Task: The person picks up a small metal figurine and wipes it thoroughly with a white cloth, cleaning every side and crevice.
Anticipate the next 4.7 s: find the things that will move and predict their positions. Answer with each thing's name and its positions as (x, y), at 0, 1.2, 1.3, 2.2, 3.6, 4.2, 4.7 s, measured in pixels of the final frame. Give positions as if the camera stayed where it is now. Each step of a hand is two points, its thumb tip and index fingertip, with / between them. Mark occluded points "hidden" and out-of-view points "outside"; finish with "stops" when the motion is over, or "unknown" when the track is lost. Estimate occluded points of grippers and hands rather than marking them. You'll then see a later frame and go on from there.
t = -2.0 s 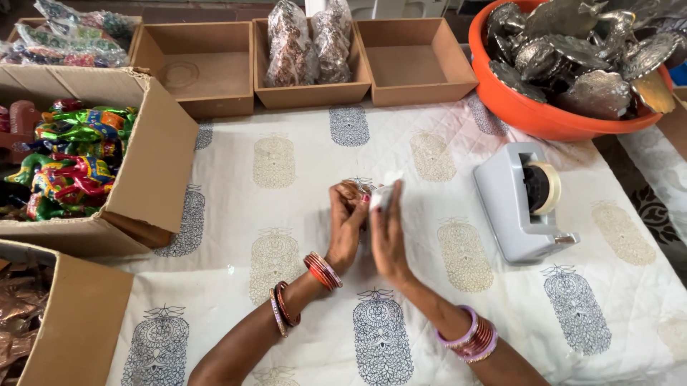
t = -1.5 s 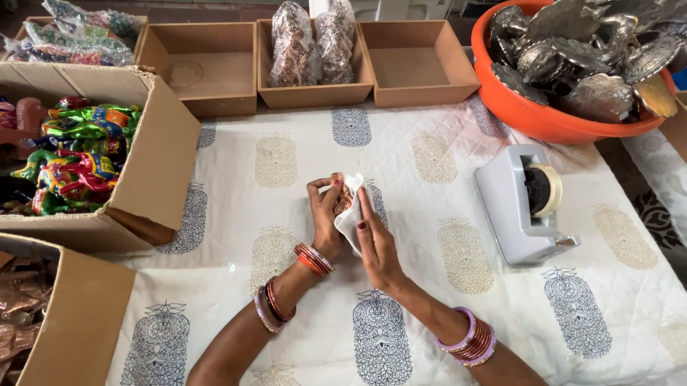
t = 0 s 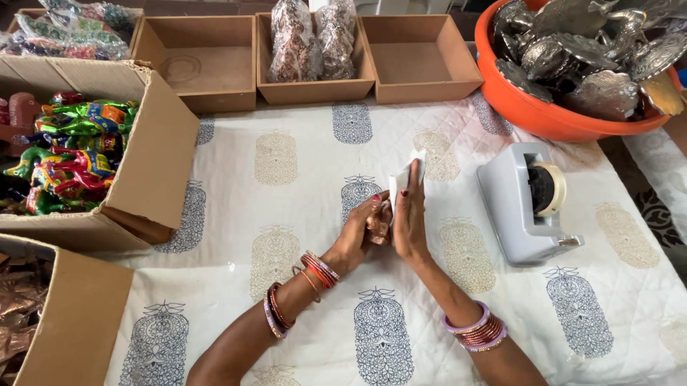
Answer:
small copper figurine: (378, 222) (379, 230) (379, 225) (356, 187) hidden (376, 202) (364, 184)
white cloth: (401, 182) (411, 182) (410, 181) (353, 219) (402, 186) (388, 191) (365, 210)
left hand: (380, 199)/(391, 203) (380, 202)/(390, 203) (379, 204)/(392, 197) (325, 177)/(357, 176) (372, 200)/(385, 205) (370, 193)/(379, 184) (354, 182)/(363, 174)
right hand: (403, 195)/(416, 162) (404, 201)/(428, 166) (411, 195)/(428, 164) (350, 244)/(361, 199) (387, 209)/(403, 171) (377, 211)/(397, 178) (361, 231)/(377, 192)

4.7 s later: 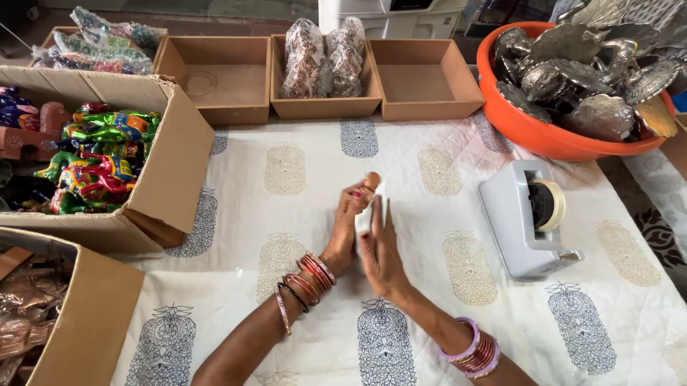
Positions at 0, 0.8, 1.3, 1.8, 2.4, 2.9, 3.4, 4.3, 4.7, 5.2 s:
small copper figurine: (365, 193) (385, 226) (382, 210) (378, 194) (358, 188) (352, 192) (373, 205) (374, 204) (380, 195) (374, 202)
white cloth: (366, 218) (407, 185) (380, 200) (366, 211) (358, 215) (357, 227) (384, 226) (373, 230) (376, 212) (379, 212)
left hand: (355, 191)/(364, 184) (380, 205)/(392, 205) (357, 202)/(377, 195) (345, 191)/(374, 194) (357, 191)/(356, 174) (348, 191)/(345, 183) (367, 198)/(367, 188) (360, 193)/(365, 200) (372, 195)/(385, 189) (367, 195)/(385, 196)
right hand: (361, 238)/(377, 201) (400, 199)/(422, 170) (369, 222)/(388, 180) (352, 239)/(367, 197) (352, 235)/(372, 193) (374, 222)/(381, 192) (398, 215)/(395, 188) (391, 223)/(391, 194) (383, 222)/(399, 186) (388, 196)/(397, 170)

